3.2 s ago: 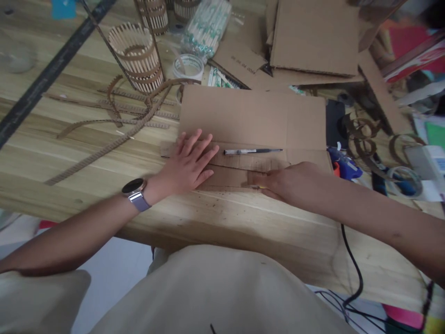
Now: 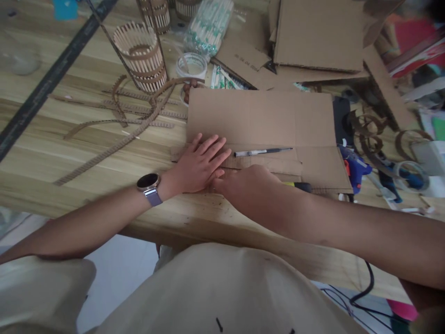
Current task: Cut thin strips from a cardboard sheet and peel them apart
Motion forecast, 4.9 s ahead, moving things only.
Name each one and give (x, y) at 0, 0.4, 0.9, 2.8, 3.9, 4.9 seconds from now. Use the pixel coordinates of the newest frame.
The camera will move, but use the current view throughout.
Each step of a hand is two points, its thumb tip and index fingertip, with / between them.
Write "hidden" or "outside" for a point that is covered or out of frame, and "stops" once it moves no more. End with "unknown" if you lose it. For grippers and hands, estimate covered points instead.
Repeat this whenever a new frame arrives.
yellow and black utility knife: (298, 186) (276, 187) (254, 188) hidden (285, 184) hidden
right hand: (244, 191)/(220, 184) (248, 190)/(227, 187) (253, 187)/(247, 186) (242, 184)/(233, 182) (228, 189)/(217, 191) (239, 184)/(228, 186)

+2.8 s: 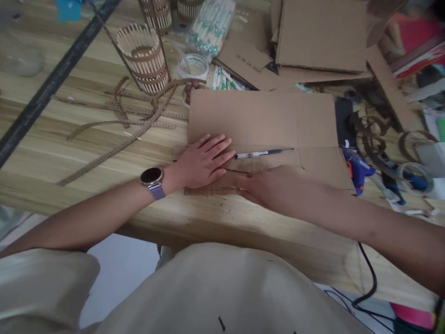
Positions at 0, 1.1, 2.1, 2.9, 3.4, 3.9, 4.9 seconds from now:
right hand: (244, 186)/(234, 183) (230, 191)/(219, 192) (241, 186)/(230, 187) (234, 186)/(219, 183) (251, 189)/(232, 188) (233, 187)/(228, 190) (221, 189)/(209, 190)

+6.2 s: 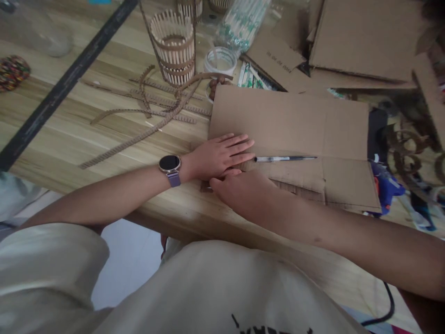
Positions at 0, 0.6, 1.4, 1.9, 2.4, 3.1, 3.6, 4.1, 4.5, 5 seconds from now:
yellow and black utility knife: hidden (294, 193) hidden hidden hidden hidden (305, 194) (314, 160) (334, 131) (362, 149)
long flat cardboard strip: (259, 166) (259, 166) (259, 166) (259, 166) (259, 166) (259, 166) (259, 166) (259, 166) (265, 146) (267, 148)
left hand: (239, 170)/(252, 156) (239, 171)/(251, 157) (239, 170)/(252, 157) (239, 169)/(252, 157) (240, 172)/(253, 157) (238, 169)/(253, 158) (239, 171)/(253, 158) (242, 165)/(253, 154) (244, 150)/(246, 140) (245, 195)/(243, 175)

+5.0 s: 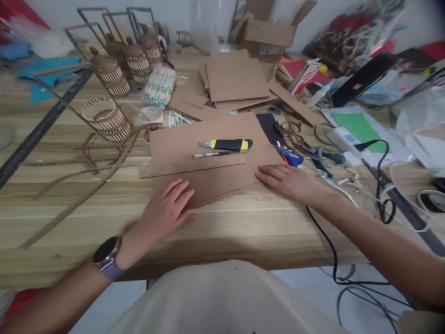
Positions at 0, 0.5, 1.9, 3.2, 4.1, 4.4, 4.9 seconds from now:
yellow and black utility knife: (228, 145) (228, 145) (228, 145) (208, 154) (257, 183) (260, 184) (300, 191)
large creased cardboard sheet: (212, 160) (211, 167) (208, 147) (195, 165) stops
left hand: (194, 207)/(191, 191) (179, 200)/(190, 187) (178, 177)/(175, 176) (178, 218)/(193, 201) (179, 216)/(193, 201) (179, 217)/(193, 201) (185, 213)/(190, 201)
right hand: (270, 181)/(255, 176) (272, 190)/(259, 183) (252, 171)/(247, 168) (218, 163)/(212, 152) (260, 192)/(253, 198) (263, 188)/(258, 203) (302, 195)/(292, 197)

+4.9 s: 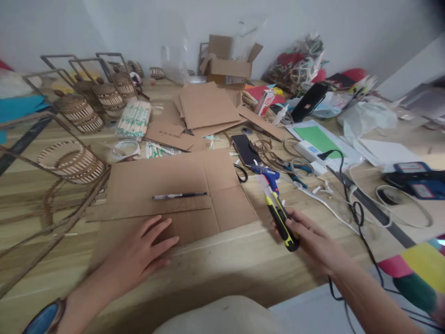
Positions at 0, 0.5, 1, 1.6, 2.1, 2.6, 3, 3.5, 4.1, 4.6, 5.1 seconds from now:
yellow and black utility knife: (280, 218) (283, 217) (284, 220) (283, 225) (281, 230) (275, 243) (272, 236) (271, 222) (268, 226) (262, 228) (257, 228)
left hand: (170, 257)/(176, 239) (210, 246)/(215, 223) (216, 235)/(225, 225) (245, 225)/(253, 211) (245, 223)/(253, 211) (246, 219)/(254, 209) (230, 219)/(240, 206) (205, 232)/(216, 217) stops
right hand: (284, 217)/(275, 216) (282, 224)/(278, 212) (284, 225)/(273, 211) (283, 231)/(272, 216) (280, 237)/(271, 220) (275, 247)/(267, 228) (269, 240)/(265, 222) (269, 228)/(265, 211) (268, 232)/(263, 214) (262, 235)/(256, 217) (257, 233)/(251, 214)

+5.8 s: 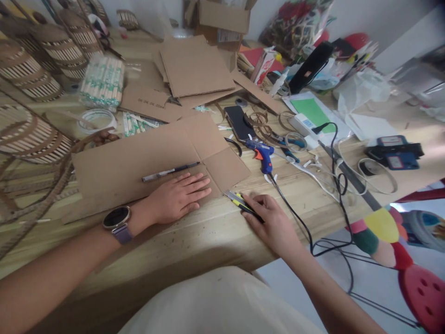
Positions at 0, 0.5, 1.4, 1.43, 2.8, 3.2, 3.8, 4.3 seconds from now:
yellow and black utility knife: (245, 207) (242, 205) (241, 197) (241, 197) (230, 207) (230, 211) (224, 210) (222, 218)
left hand: (200, 206)/(210, 191) (201, 203)/(211, 189) (169, 209)/(182, 191) (169, 209)/(182, 191) (172, 202)/(184, 188) stops
right hand: (245, 210)/(238, 193) (242, 210)/(237, 194) (241, 203)/(236, 188) (241, 203)/(235, 188) (230, 211)/(224, 194) (229, 214)/(223, 197) (227, 217)/(220, 200) (223, 222)/(216, 204)

